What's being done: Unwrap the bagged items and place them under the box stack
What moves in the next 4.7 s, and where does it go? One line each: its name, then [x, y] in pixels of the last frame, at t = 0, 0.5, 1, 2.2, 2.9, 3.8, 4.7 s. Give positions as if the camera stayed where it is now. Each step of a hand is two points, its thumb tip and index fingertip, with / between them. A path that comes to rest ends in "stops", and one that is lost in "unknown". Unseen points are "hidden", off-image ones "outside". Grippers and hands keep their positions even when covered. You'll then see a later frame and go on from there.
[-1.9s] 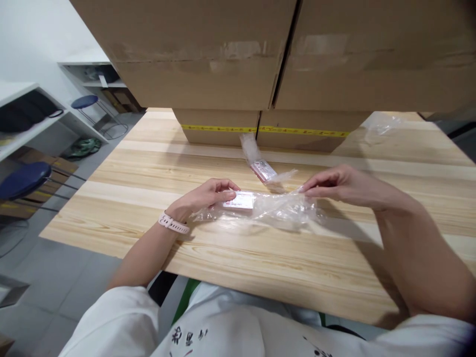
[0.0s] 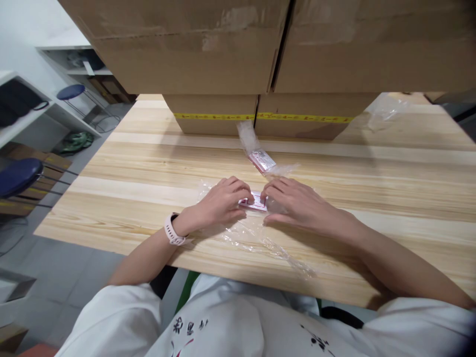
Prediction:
small red and white boxes (first pack): [254, 201] [254, 201] [255, 203] [254, 205] [254, 206] [257, 203] [281, 226]
clear plastic wrap (first sheet): [257, 226] [257, 225] [265, 225] [265, 232] [262, 230] [261, 227] [250, 216]
left hand: [249, 211]/[251, 204] [247, 201]/[248, 198] [251, 204]/[252, 197] [249, 196]/[245, 193] [220, 163]/[219, 156] [244, 220]/[253, 182] [242, 184]/[238, 189]
right hand: [263, 214]/[263, 204] [266, 203]/[267, 204] [270, 261]/[268, 271] [273, 301]/[274, 305] [273, 205]/[278, 212] [264, 211]/[254, 200] [290, 240]/[269, 214]

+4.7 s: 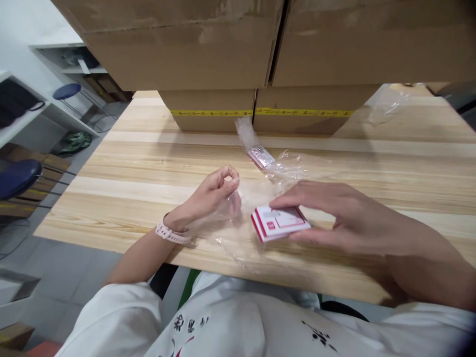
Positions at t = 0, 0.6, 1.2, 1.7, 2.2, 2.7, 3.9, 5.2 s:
small red and white boxes (first pack): [280, 222] [255, 206] [254, 203] [253, 204] [250, 203] [250, 197] [250, 200] [258, 206]
left hand: [240, 180]/[236, 186] [241, 172]/[252, 183] [243, 201]/[244, 182] [238, 208]/[246, 187] [230, 201]/[244, 184] [233, 209]/[248, 183] [250, 209]/[260, 180] [263, 215]/[264, 206]
right hand: [289, 236]/[268, 210] [258, 213]/[248, 202] [257, 208]/[255, 192] [275, 212]/[264, 191] [265, 213]/[252, 200] [270, 206]/[270, 197] [251, 211]/[248, 189] [266, 214]/[263, 191]

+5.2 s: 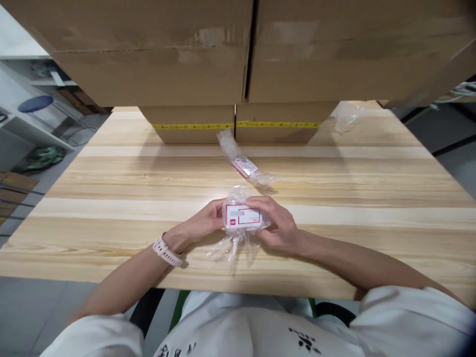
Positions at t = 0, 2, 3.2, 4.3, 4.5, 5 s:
clear plastic wrap (first sheet): [242, 222] [316, 130] hidden hidden hidden hidden
small red and white boxes (second pack): [245, 167] [245, 167] [236, 186] [234, 198] stops
clear plastic wrap (second sheet): [243, 163] [243, 163] [228, 187] [231, 198] [224, 205] [226, 211]
left hand: [248, 226]/[250, 216] [330, 142]/[331, 139] [228, 187]/[232, 183] [227, 206]/[225, 208] [220, 224]/[219, 232] [219, 238]/[220, 244]
right hand: [252, 224]/[246, 202] [316, 106]/[319, 106] [252, 199]/[247, 201] [249, 216]/[246, 219] [247, 229]/[244, 231] [238, 209]/[238, 202]

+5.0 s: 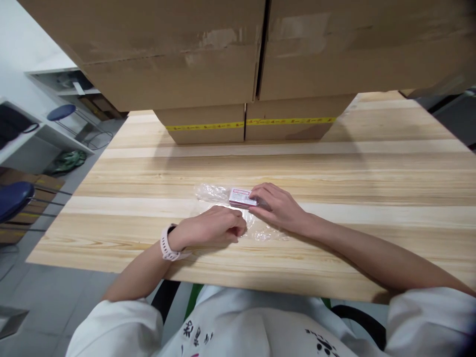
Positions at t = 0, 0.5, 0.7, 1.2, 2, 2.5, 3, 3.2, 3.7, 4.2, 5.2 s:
small red and white boxes (second pack): [243, 198] [251, 192] [249, 194] [257, 185] [259, 194] [268, 188] [266, 186] [268, 188] [261, 193] [261, 193] [260, 200]
clear plastic wrap (second sheet): [238, 208] [242, 212] [242, 214] [244, 208] [241, 211] [240, 210] [238, 216] [239, 216] [249, 210] [239, 213] [235, 216]
left hand: [232, 234]/[233, 241] [226, 248]/[225, 254] [233, 254]/[228, 258] [254, 242]/[260, 223] [235, 254]/[226, 256] [247, 254]/[224, 249] [249, 231]/[247, 230] [247, 225]/[246, 235] [232, 229]/[232, 236] [221, 232]/[221, 236] [241, 231]/[230, 235]
right hand: [250, 207]/[249, 200] [263, 183]/[260, 180] [256, 196]/[258, 190] [264, 181]/[260, 181] [260, 198]/[266, 195] [270, 185]/[272, 183] [265, 191]/[269, 193] [262, 191]/[264, 185] [283, 163]/[288, 162] [287, 179]/[284, 167] [264, 211]/[246, 190]

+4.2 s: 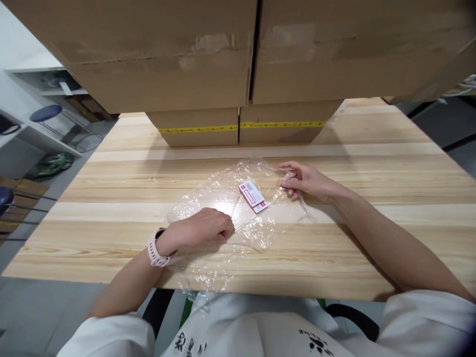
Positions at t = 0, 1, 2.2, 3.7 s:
small red and white boxes (second pack): [253, 196] [255, 202] [267, 219] [310, 196]
clear plastic wrap (second sheet): [234, 215] [231, 219] [227, 227] [307, 185]
left hand: [217, 236]/[217, 240] [237, 234]/[225, 238] [227, 184]/[222, 189] [298, 203]/[308, 183]
right hand: [281, 181]/[278, 169] [259, 213]/[241, 192] [271, 238]/[254, 189] [303, 200]/[306, 183]

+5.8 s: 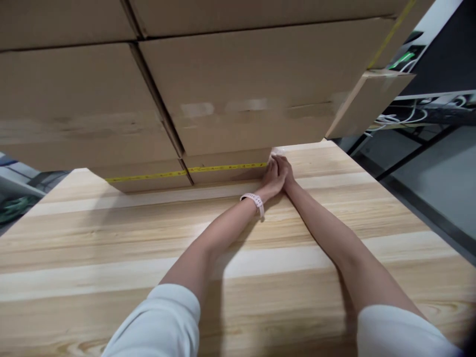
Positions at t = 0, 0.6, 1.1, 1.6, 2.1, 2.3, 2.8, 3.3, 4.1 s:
crumpled plastic-wrapped bundle: hidden hidden [112, 175] [115, 174] [117, 173] [106, 191] [155, 236] [202, 225] [185, 213]
left hand: [286, 168]/[280, 160] [150, 230]/[151, 239] unknown
right hand: [267, 161]/[267, 157] [158, 234]/[143, 222] [98, 205]/[96, 189] [119, 172]/[120, 165] [105, 192]/[109, 183] [101, 206]/[102, 205] [161, 260]/[148, 262] [206, 257]/[196, 255] [212, 227]/[204, 216]

